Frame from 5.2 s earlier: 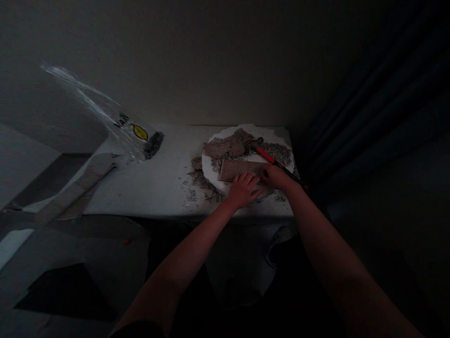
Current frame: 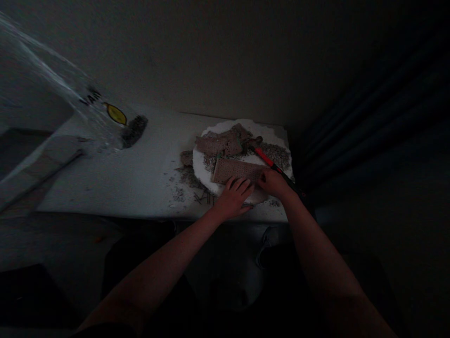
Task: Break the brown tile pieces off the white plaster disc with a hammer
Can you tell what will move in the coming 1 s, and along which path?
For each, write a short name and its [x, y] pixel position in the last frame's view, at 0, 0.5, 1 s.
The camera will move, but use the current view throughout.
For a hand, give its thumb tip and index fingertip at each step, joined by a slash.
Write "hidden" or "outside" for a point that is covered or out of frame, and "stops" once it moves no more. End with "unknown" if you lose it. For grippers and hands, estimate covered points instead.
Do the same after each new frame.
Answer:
left hand: [252, 207]/[255, 187] [252, 207]/[255, 187] [260, 179]/[260, 178]

